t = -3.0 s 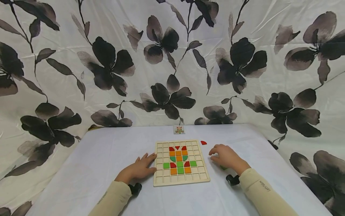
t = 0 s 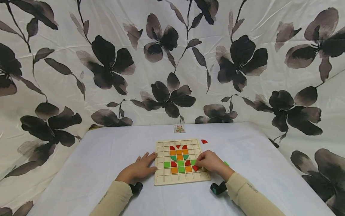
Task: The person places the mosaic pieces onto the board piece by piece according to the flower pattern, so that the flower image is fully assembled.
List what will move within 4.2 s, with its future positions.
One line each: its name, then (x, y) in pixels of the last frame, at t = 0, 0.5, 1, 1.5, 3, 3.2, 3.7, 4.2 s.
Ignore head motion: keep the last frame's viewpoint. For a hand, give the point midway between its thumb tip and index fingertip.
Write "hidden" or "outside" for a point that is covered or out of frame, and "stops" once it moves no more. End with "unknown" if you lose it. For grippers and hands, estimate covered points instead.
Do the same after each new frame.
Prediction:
red quarter-circle tile: (204, 142) (204, 142) (204, 142) (204, 142) (198, 142) (191, 146) (174, 160) (166, 170)
right hand: (190, 164) (189, 165) (188, 166) (189, 162) (193, 142) (187, 146) (169, 161) (161, 170)

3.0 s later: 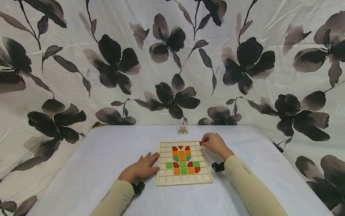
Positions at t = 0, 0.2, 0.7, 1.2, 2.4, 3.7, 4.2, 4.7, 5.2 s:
red quarter-circle tile: (201, 143) (195, 148) (177, 160) (168, 170) stops
green square tile: (228, 167) (228, 167) (228, 167) (228, 167) (228, 167) (228, 168) (211, 168) (191, 176) (185, 178)
right hand: (197, 143) (190, 147) (172, 161) (163, 170) (169, 167) (222, 168) (203, 168) (185, 175) (180, 180)

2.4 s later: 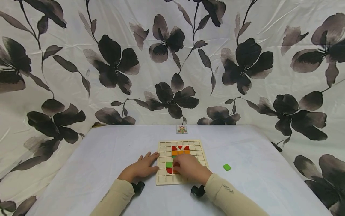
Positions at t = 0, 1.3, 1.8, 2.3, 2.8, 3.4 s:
green square tile: (227, 167) (227, 167) (210, 167) (191, 175) (184, 178) (184, 177)
right hand: (169, 167) (221, 168) (203, 167) (185, 175) (179, 179) (181, 177)

